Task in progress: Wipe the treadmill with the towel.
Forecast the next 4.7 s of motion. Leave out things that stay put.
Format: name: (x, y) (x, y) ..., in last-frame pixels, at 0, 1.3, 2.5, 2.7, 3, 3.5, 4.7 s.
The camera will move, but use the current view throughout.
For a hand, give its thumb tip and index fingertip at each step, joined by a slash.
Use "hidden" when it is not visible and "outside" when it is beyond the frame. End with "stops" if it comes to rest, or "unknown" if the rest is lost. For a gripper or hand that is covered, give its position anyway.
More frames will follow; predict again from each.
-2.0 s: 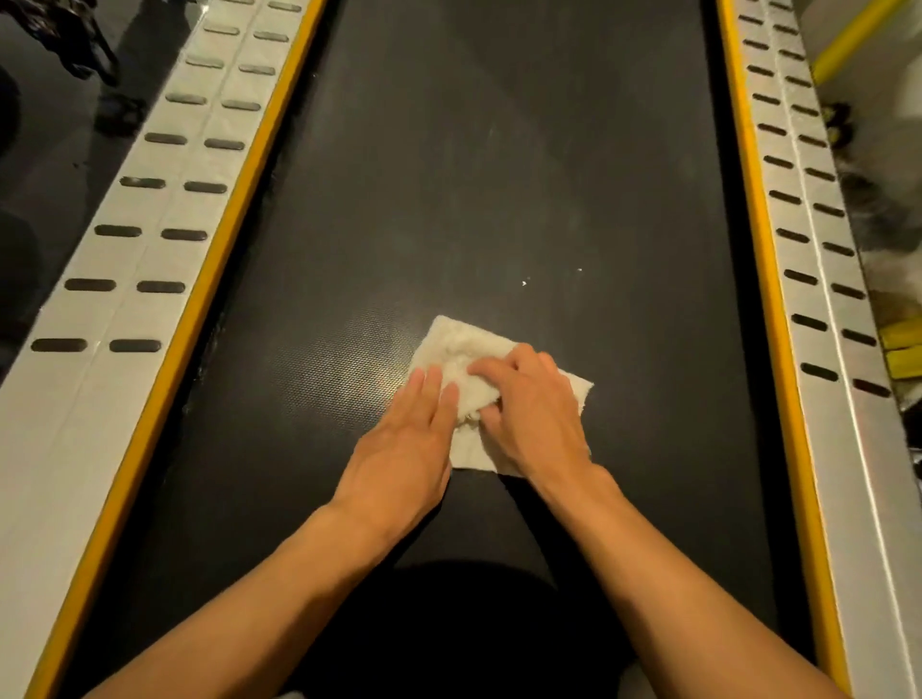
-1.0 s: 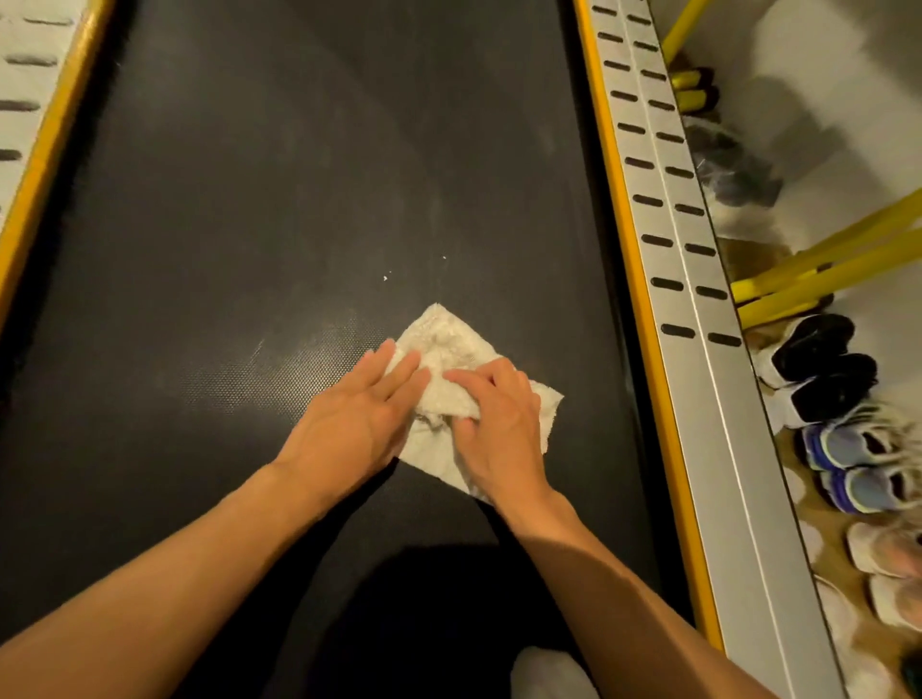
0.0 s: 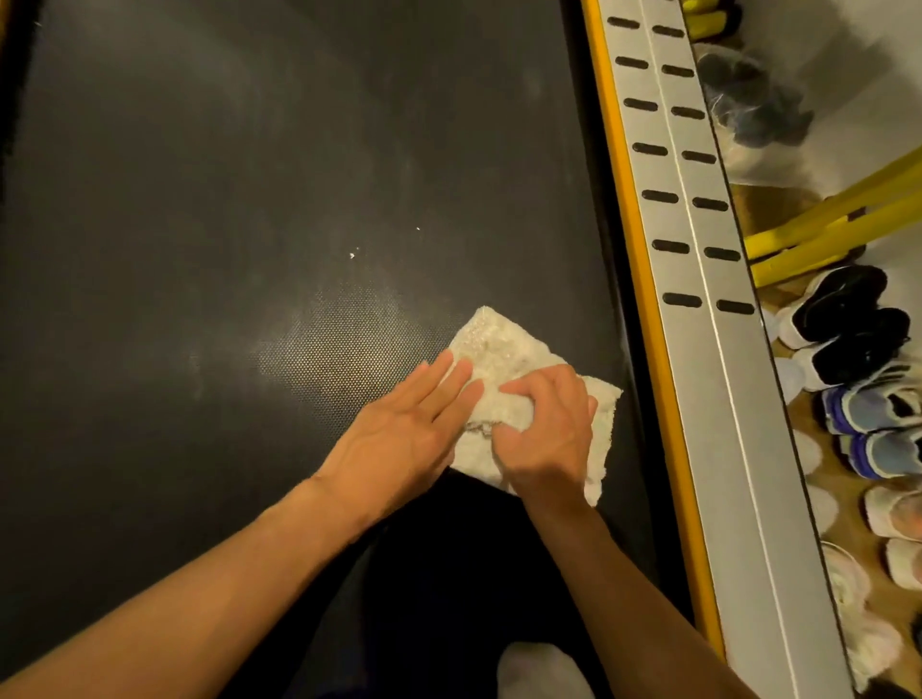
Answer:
white towel: (519, 404) (436, 514) (363, 527) (286, 511) (251, 512) (139, 533) (71, 587)
left hand: (443, 433)/(463, 384) (355, 520)/(377, 450) (288, 553)/(294, 508) (210, 549)/(214, 529) (171, 562)/(172, 536) (58, 591)/(44, 547) outside
right hand: (500, 424)/(504, 397) (435, 507)/(412, 479) (376, 516)/(332, 490) (295, 507)/(247, 477) (260, 503)/(210, 475) (137, 537)/(68, 516) (0, 621)/outside

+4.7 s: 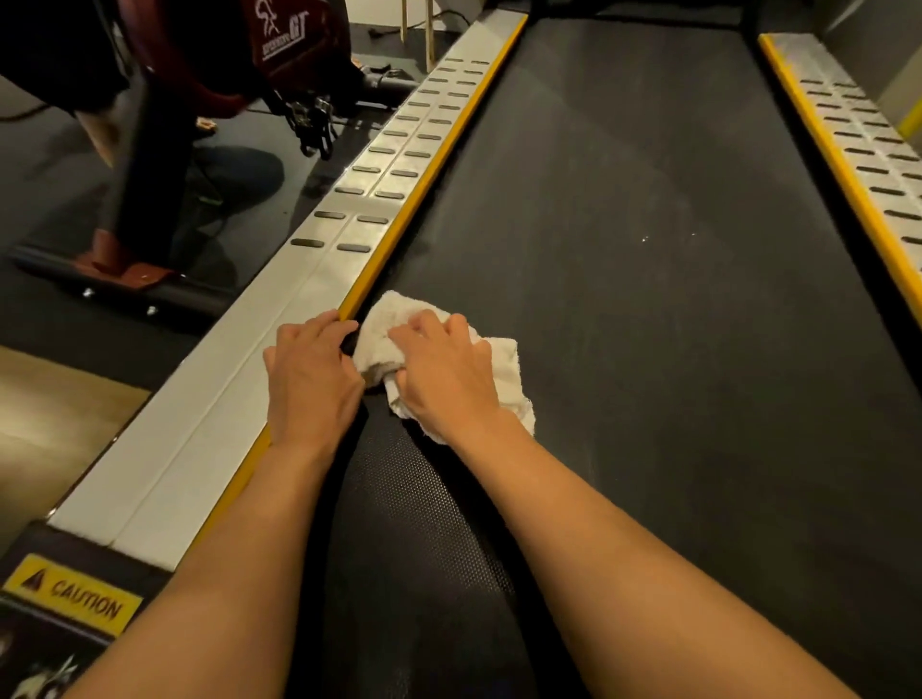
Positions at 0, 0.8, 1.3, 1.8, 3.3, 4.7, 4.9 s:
white towel: (439, 366) (578, 383) (647, 450) (751, 475) (868, 565) (469, 517) (478, 548)
left hand: (334, 348)/(344, 318) (404, 374)/(402, 342) (449, 374)/(438, 343) (515, 396)/(519, 350) (520, 438)/(513, 402) (295, 466)/(281, 401) (281, 467)/(277, 404)
right hand: (403, 364)/(392, 334) (547, 384)/(526, 349) (613, 457)/(586, 408) (723, 472)/(689, 423) (838, 548)/(839, 501) (436, 541)/(429, 473) (450, 574)/(431, 501)

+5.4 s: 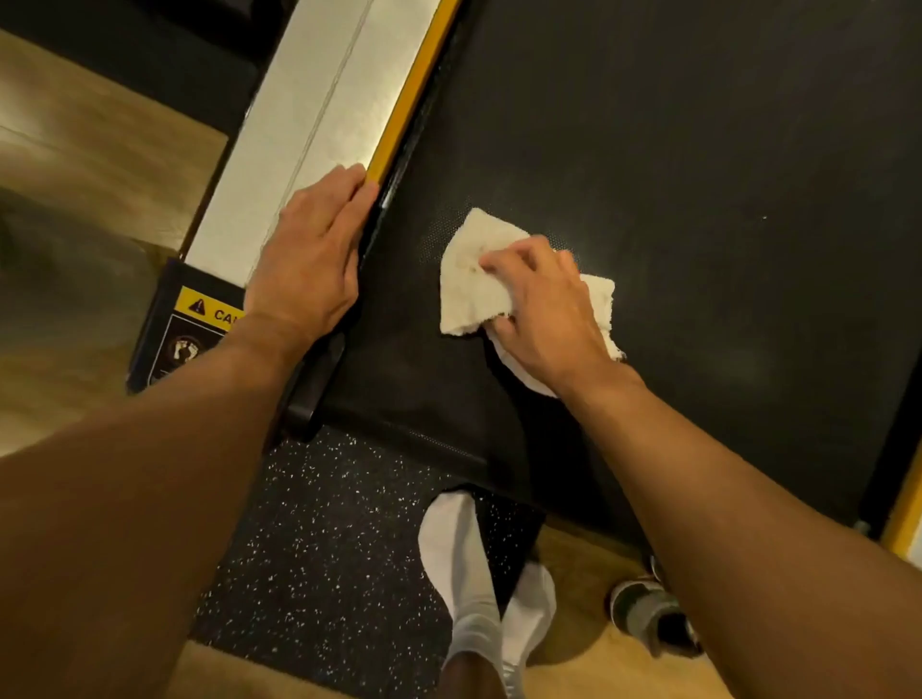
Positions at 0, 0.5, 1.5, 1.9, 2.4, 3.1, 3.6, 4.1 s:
white towel: (521, 294) (471, 308) (477, 363) (460, 336) (464, 343) (475, 353) (531, 389) (610, 429)
left hand: (354, 238)/(363, 176) (354, 239)/(363, 172) (353, 240)/(364, 173) (354, 234)/(362, 172) (356, 238)/(367, 178) (366, 260)/(367, 217) (395, 283)/(385, 242) (411, 301)/(406, 262)
right hand: (494, 318)/(483, 263) (445, 331)/(439, 272) (431, 384)/(426, 329) (399, 355)/(414, 296) (400, 342)/(420, 297) (420, 348)/(437, 318) (483, 370)/(503, 342) (572, 408)/(600, 385)

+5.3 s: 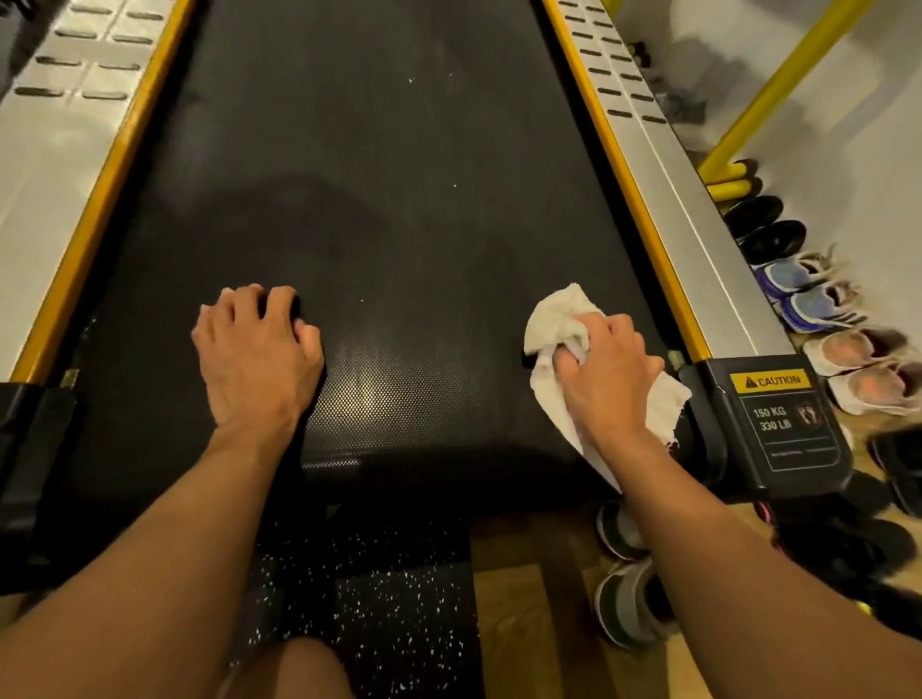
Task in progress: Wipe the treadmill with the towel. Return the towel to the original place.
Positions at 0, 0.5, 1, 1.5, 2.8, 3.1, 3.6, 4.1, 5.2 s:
white towel: (599, 378) (638, 382) (548, 423) (303, 454) (243, 492) (328, 471) (432, 474) (628, 460) (625, 527)
left hand: (295, 322)/(279, 303) (327, 331)/(326, 302) (319, 328)/(323, 301) (141, 372)/(131, 339) (49, 368)/(52, 341) (49, 371)/(48, 349) (302, 355)/(287, 335) (426, 339)/(420, 304) (426, 341)/(419, 303)
right hand: (564, 340)/(576, 324) (600, 360)/(612, 324) (498, 422)/(515, 377) (262, 526)/(219, 445) (193, 557)/(191, 555) (280, 545)/(279, 538) (387, 516)/(378, 523) (608, 499)/(588, 471) (625, 490)/(616, 467)

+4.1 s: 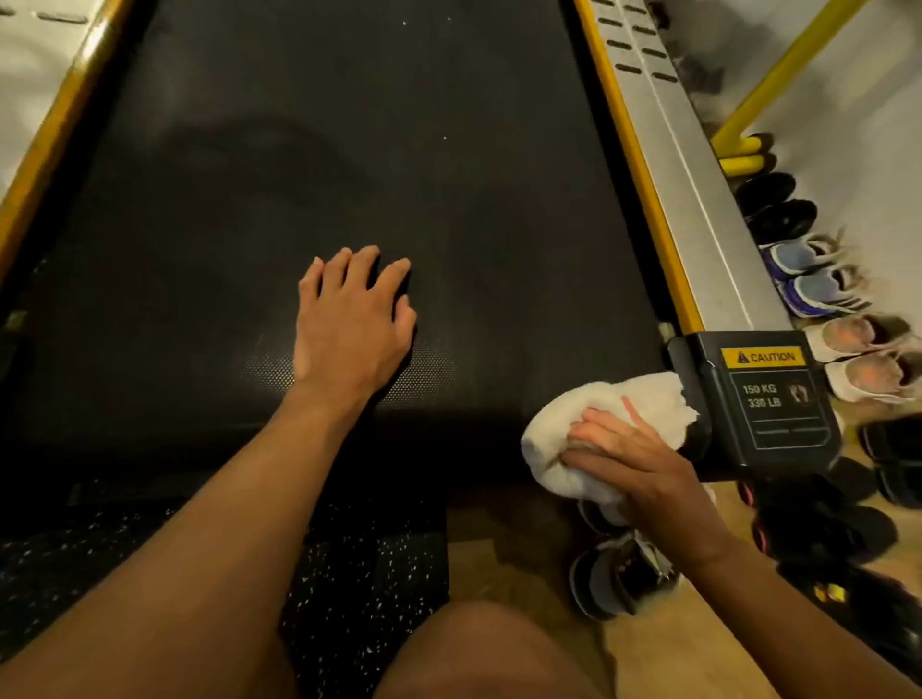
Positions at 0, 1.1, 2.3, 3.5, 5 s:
white towel: (605, 432) (597, 500) hidden hidden hidden
right hand: (582, 472)/(563, 442) (599, 462)/(592, 440) unknown

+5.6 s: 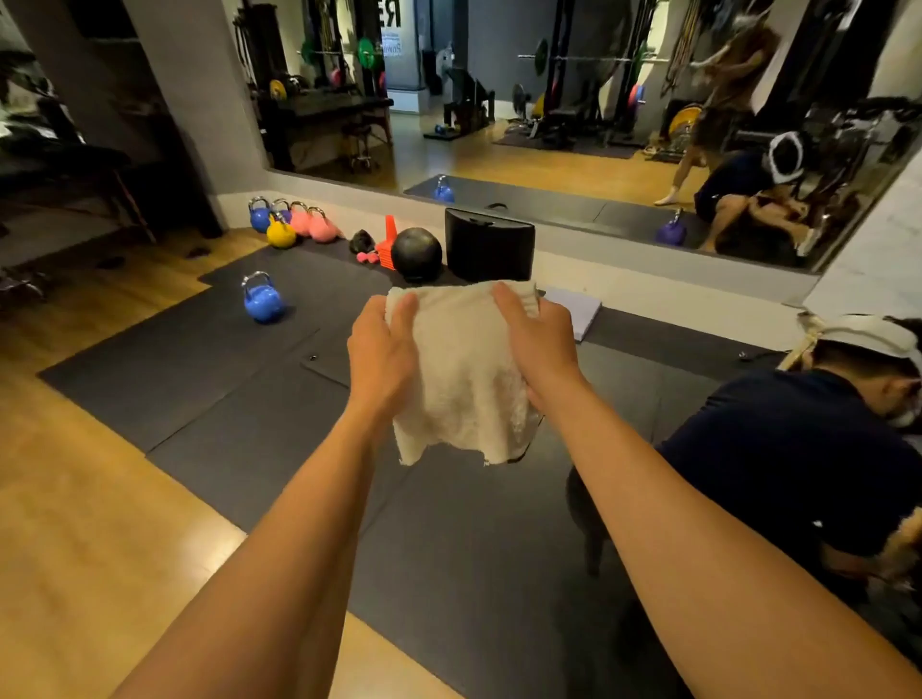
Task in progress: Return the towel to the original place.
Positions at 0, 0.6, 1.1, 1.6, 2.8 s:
white towel: (462, 372) (456, 198) (457, 155) (466, 157) (486, 198)
left hand: (405, 291)/(411, 315) (430, 146)/(434, 162) (440, 119)/(441, 132) (455, 136)/(457, 141) (476, 202)/(477, 198)
right hand: (499, 283)/(493, 306) (480, 148)/(477, 167) (472, 128)/(472, 131) (477, 140)/(482, 140) (492, 199)/(495, 198)

